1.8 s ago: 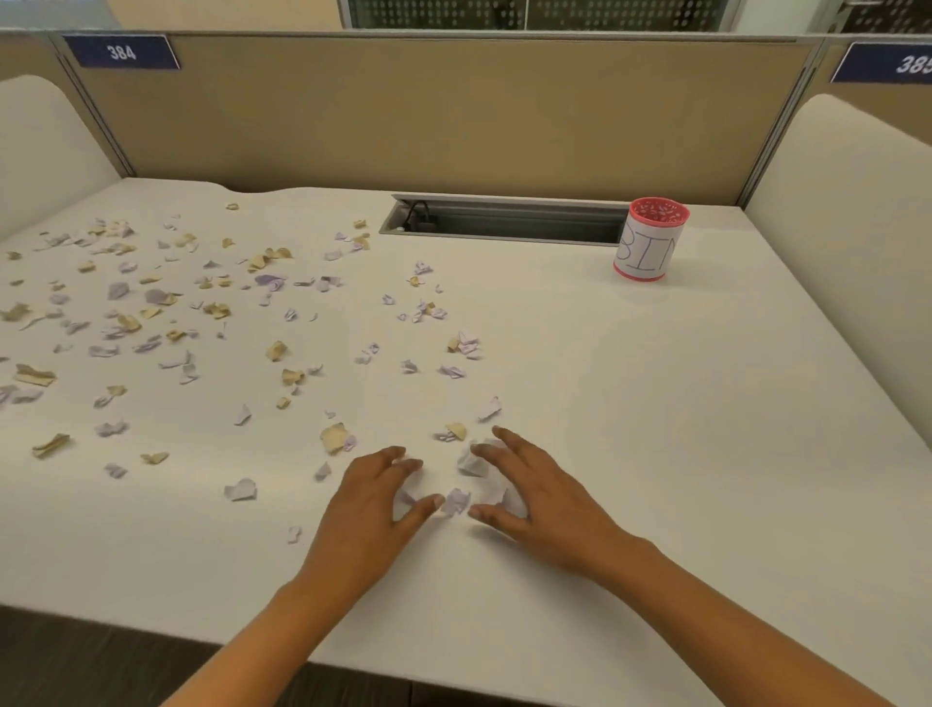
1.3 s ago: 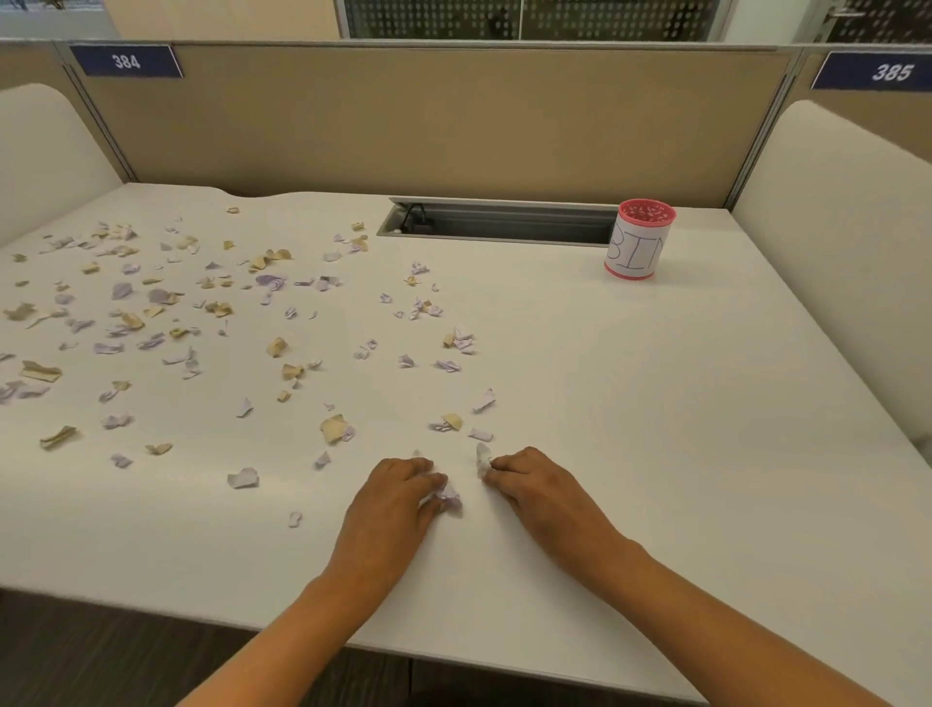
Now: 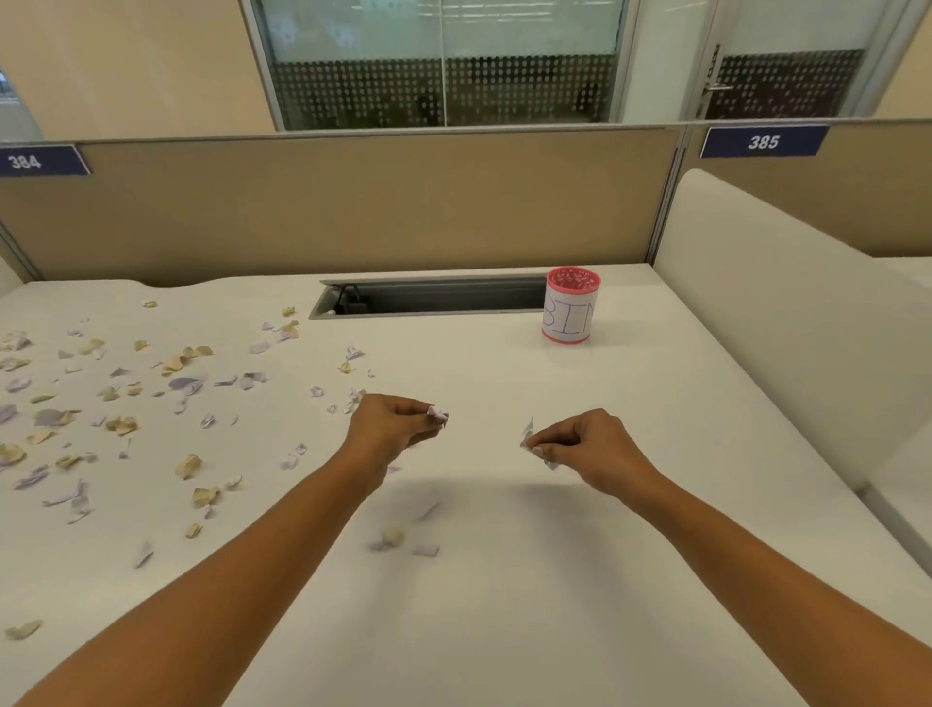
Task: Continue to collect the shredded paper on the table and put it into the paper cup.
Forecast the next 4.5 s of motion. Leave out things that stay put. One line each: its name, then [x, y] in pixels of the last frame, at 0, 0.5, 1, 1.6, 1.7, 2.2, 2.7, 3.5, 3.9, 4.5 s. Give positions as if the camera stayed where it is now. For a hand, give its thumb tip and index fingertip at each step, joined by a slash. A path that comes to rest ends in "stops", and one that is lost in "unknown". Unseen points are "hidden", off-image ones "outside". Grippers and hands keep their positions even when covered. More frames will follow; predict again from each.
bunch of lilac paper scraps: [437, 417] [504, 320] [539, 281] [571, 271] [568, 280] hidden hidden hidden hidden hidden
bunch of white and lilac paper scraps: [530, 437] [572, 277] hidden hidden hidden hidden hidden hidden hidden hidden
left hand: [444, 419]/[442, 414] [507, 318]/[500, 319] [539, 287]/[532, 284] [571, 268]/[572, 269] [573, 269]/[570, 269] [548, 283]/[550, 282] [389, 417]/[398, 410] [388, 473]/[411, 446] [373, 478]/[396, 460] [333, 496]/[359, 477]
right hand: [536, 447]/[524, 442] [574, 280]/[574, 277] [576, 262]/[574, 266] [600, 261]/[595, 262] [598, 263]/[592, 264] [572, 312]/[569, 314] [479, 451]/[469, 448] [412, 567]/[365, 544] [443, 564]/[416, 547] [455, 564]/[421, 544]

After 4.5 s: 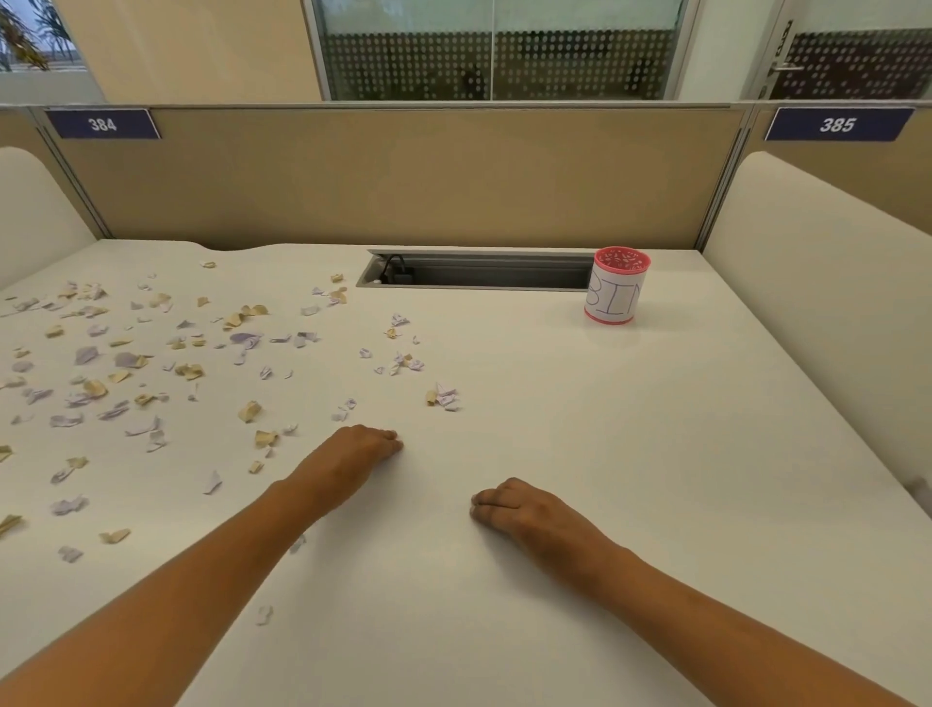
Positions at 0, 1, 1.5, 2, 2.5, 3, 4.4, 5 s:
pair of small lilac paper scraps: hidden [511, 329] [567, 281] [626, 246] hidden hidden hidden hidden
left hand: [381, 445]/[405, 432] [513, 324]/[513, 315] [568, 279]/[567, 277] [626, 242]/[624, 238] [589, 260]/[595, 249] [387, 348]/[393, 340] [349, 404]/[362, 412] [492, 332]/[502, 324]
right hand: [497, 514]/[464, 494] [615, 283]/[606, 278] [621, 238]/[616, 242] [671, 230]/[660, 231] [655, 250]/[646, 250] [495, 377]/[488, 372] [501, 407]/[491, 416] [605, 272]/[594, 276]

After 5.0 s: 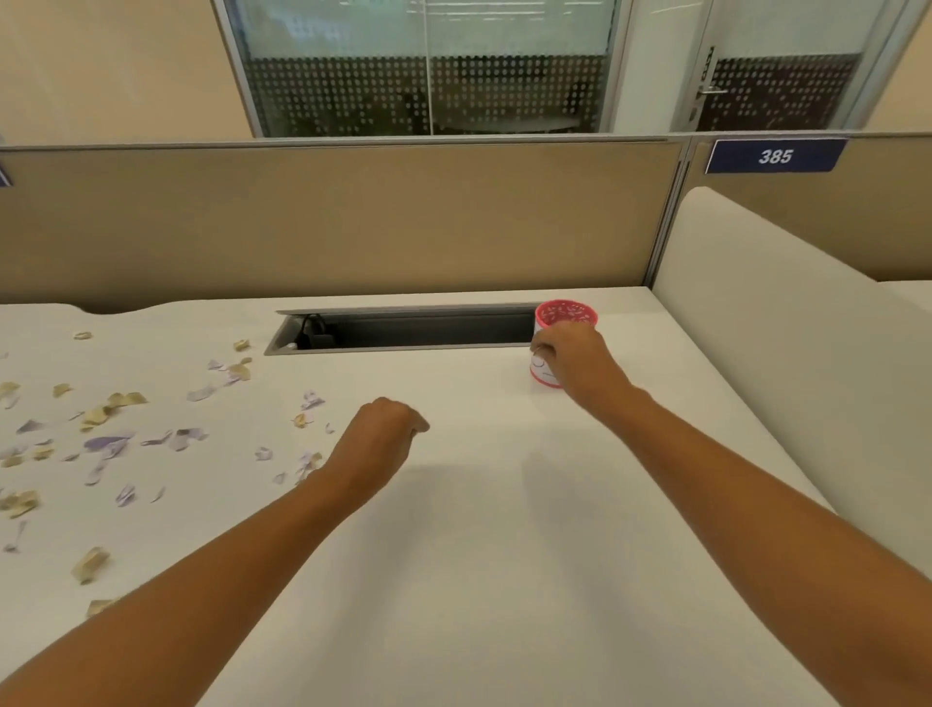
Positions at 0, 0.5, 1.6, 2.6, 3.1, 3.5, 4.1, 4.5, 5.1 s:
cluster of tiny lilac and yellow paper bits: [306, 466] [306, 466] [306, 466] [277, 479] [345, 492] [437, 429] [558, 302] hidden hidden
left hand: [416, 424]/[429, 408] [504, 343]/[512, 336] [378, 434]/[396, 413] [275, 474]/[283, 452] [292, 482]/[297, 487] [304, 486]/[314, 495] [453, 353]/[452, 345] [520, 305]/[521, 301] [541, 292]/[539, 279]
right hand: [544, 343]/[533, 344] [568, 299]/[564, 289] [462, 423]/[445, 422] [306, 477]/[299, 479] [351, 486]/[354, 488] [444, 419]/[435, 420] [558, 299]/[562, 295] [574, 293]/[569, 292] [573, 328]/[575, 319]

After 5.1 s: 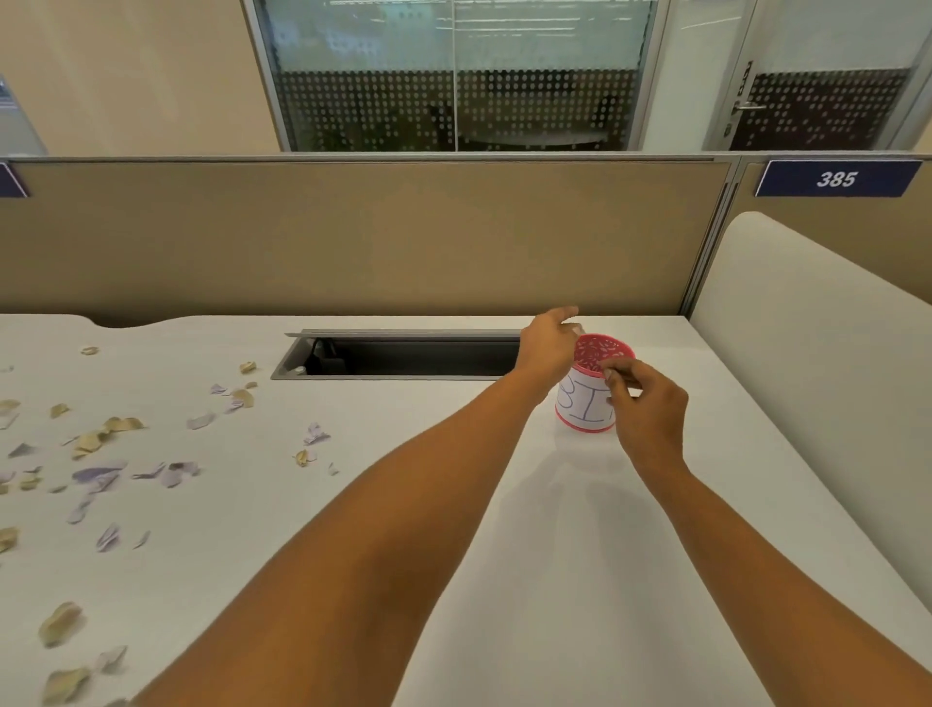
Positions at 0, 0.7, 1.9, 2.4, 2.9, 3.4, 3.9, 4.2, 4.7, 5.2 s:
few small lilac and yellow paper bits: [312, 443] [312, 443] hidden hidden hidden hidden [548, 435] [587, 349] hidden hidden
bunch of yellow and white paper scraps: [70, 657] [70, 657] [65, 684] [109, 671] [90, 669] [259, 606] [449, 490] [492, 436] [557, 342] hidden
left hand: [574, 326]/[572, 310] [267, 521]/[281, 496] [100, 675]/[108, 591] [105, 651]/[156, 618] [81, 650]/[115, 629] [258, 585]/[276, 574] [447, 479]/[455, 467] [491, 424]/[492, 414] [548, 340]/[556, 333] [587, 327]/[593, 326]
right hand: [609, 369]/[611, 357] [341, 498]/[346, 469] [318, 526]/[301, 483] [325, 574]/[278, 605] [325, 613]/[321, 619] [429, 579]/[412, 573] [554, 430]/[545, 415] [589, 348]/[592, 340] [639, 365]/[629, 354] [628, 452]/[609, 437]

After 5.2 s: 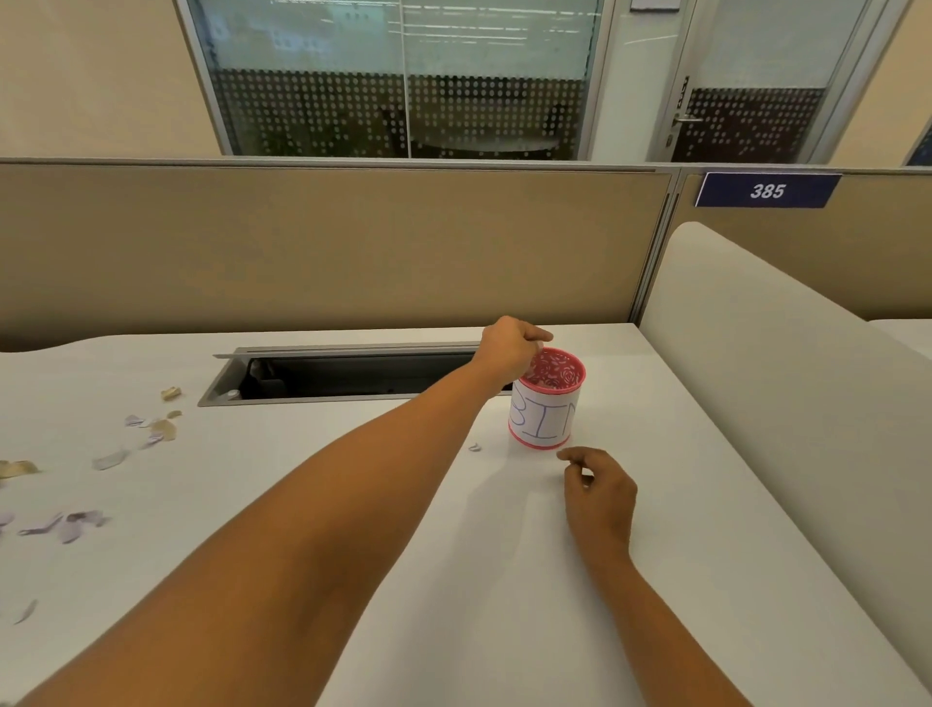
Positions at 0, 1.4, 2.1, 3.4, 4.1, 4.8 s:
left hand: [536, 342]/[543, 340] [432, 476]/[438, 465] [284, 654]/[312, 621] outside outside outside
right hand: [581, 469]/[561, 454] [543, 387]/[544, 378] [362, 649]/[362, 596] outside outside outside

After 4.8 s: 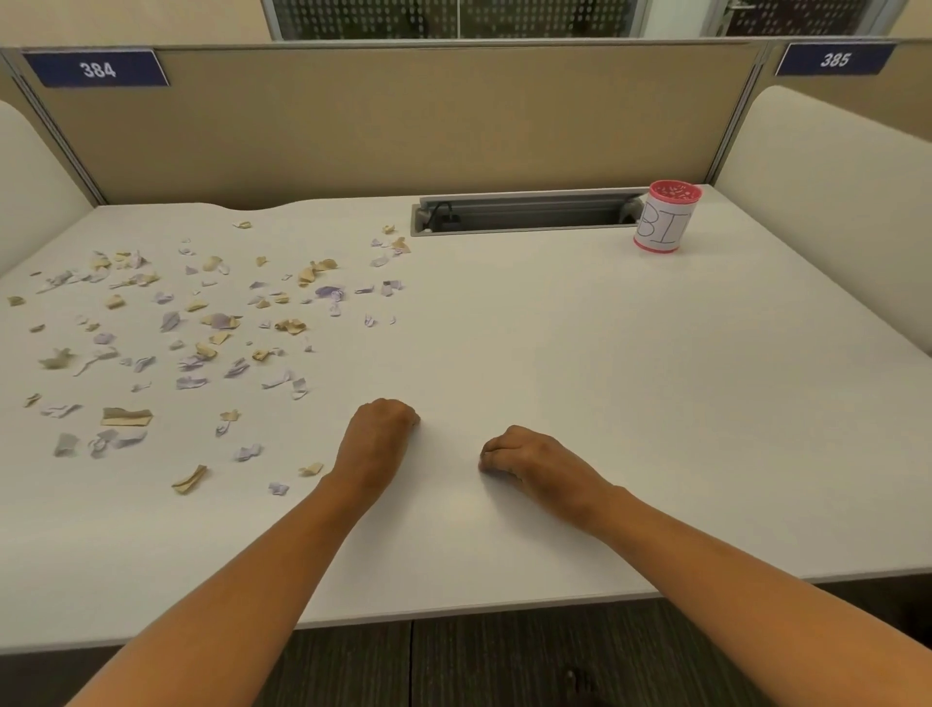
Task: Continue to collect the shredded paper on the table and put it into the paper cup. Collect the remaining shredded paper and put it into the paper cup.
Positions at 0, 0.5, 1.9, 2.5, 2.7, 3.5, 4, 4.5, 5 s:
crumpled white paper scraps: hidden [466, 384] [659, 197] [669, 176] [672, 174] hidden hidden hidden hidden
left hand: [396, 424]/[407, 435] [468, 387]/[463, 372] [662, 200]/[654, 196] [666, 168]/[659, 172] [671, 169]/[666, 169] [595, 329]/[579, 310] [486, 387]/[473, 359] [246, 453]/[196, 420] [217, 465]/[201, 416]
right hand: [504, 464]/[485, 462] [604, 389]/[590, 394] [688, 159]/[679, 162] [725, 155]/[708, 161] [722, 154]/[704, 161] [617, 341]/[603, 321] [505, 395]/[494, 367] [317, 484]/[324, 424] [236, 496]/[223, 449]

